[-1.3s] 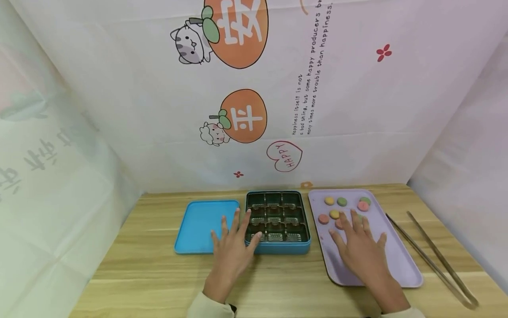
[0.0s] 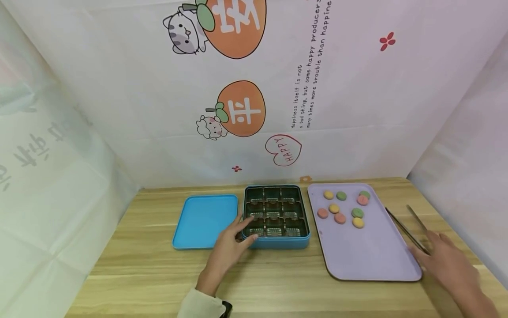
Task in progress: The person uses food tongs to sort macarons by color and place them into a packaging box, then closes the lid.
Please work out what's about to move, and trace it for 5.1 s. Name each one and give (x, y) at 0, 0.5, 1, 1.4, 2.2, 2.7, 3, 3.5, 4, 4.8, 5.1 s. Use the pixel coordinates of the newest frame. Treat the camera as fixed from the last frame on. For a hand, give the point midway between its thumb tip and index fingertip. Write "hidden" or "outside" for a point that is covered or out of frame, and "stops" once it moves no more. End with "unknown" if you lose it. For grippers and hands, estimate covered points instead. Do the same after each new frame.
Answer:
metal food tongs: (427, 246) (429, 249) (430, 249) (429, 248) (427, 241) (403, 242) (388, 246) (375, 249) (372, 249) (373, 249) (370, 245)
right hand: (424, 237) (427, 248) (434, 247) (435, 249) (428, 239) (405, 238) (390, 242) (379, 247) (377, 248) (377, 246) (375, 244)

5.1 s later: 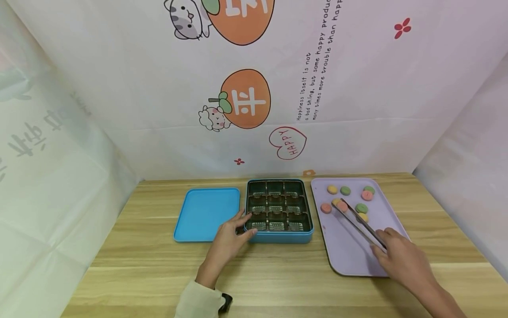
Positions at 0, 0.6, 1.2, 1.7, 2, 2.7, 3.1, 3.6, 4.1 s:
metal food tongs: (380, 245) (354, 240) (311, 244) (302, 245) (301, 244) (299, 244) (299, 244) (302, 244) (317, 243)
pink macaron: (342, 206) (311, 202) (271, 214) (260, 219) (258, 218) (256, 223) (256, 227) stops
right hand: (379, 241) (350, 236) (311, 242) (301, 245) (299, 245) (299, 241) (299, 241) (302, 244) (315, 242)

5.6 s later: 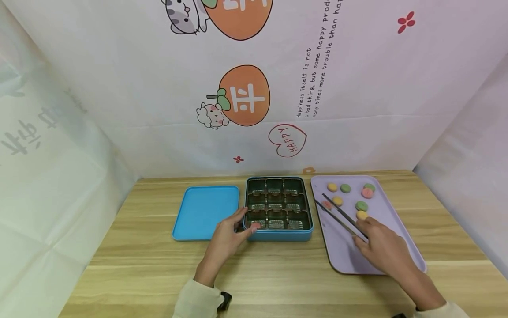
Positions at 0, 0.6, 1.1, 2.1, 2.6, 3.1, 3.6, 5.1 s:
metal food tongs: (362, 237) (363, 237) (364, 238) (364, 239) (364, 237) (363, 234) (359, 231) (299, 226)
pink macaron: (326, 205) (326, 205) (327, 205) (327, 204) (326, 203) (323, 199) (317, 194) (261, 200)
right hand: (360, 232) (363, 237) (362, 234) (361, 237) (361, 234) (360, 229) (355, 229) (299, 225)

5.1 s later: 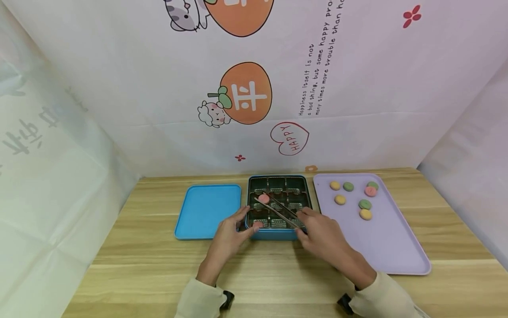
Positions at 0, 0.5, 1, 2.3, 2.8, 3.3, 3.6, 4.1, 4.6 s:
metal food tongs: (302, 225) (298, 224) (297, 225) (298, 224) (317, 223) (353, 221) (381, 219) (403, 223) (408, 225)
right hand: (301, 224) (298, 223) (297, 222) (299, 222) (316, 219) (349, 218) (377, 217) (401, 218) (407, 218)

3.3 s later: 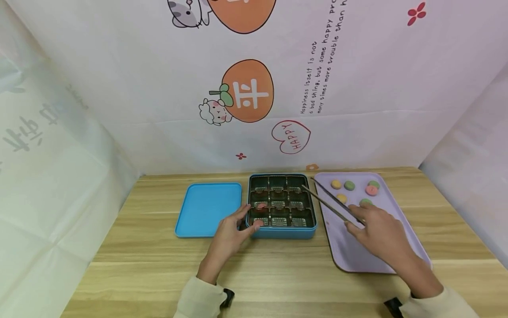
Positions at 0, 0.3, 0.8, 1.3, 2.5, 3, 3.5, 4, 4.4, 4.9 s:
metal food tongs: (355, 220) (383, 219) (404, 222) (409, 224) (408, 226) (407, 226) (409, 226) (404, 223) (399, 221) (382, 215)
pink macaron: (371, 190) (371, 190) (371, 190) (371, 190) (372, 190) (372, 190) (373, 189) (366, 184) (359, 182) (340, 177)
right hand: (351, 217) (378, 217) (402, 217) (408, 218) (408, 220) (408, 220) (408, 220) (403, 218) (397, 217) (377, 211)

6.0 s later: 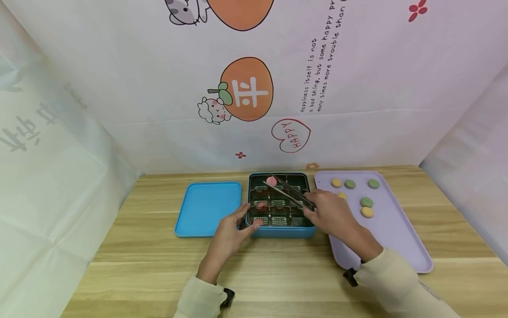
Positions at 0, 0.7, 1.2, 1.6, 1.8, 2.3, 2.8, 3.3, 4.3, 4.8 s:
metal food tongs: (310, 205) (293, 202) (292, 202) (292, 202) (293, 202) (295, 203) (311, 206) (341, 213) (376, 227) (377, 228)
pink macaron: (271, 181) (259, 180) (260, 181) (259, 190) stops
right hand: (309, 202) (293, 199) (293, 200) (293, 200) (293, 200) (296, 201) (312, 203) (338, 207) (375, 224) (377, 224)

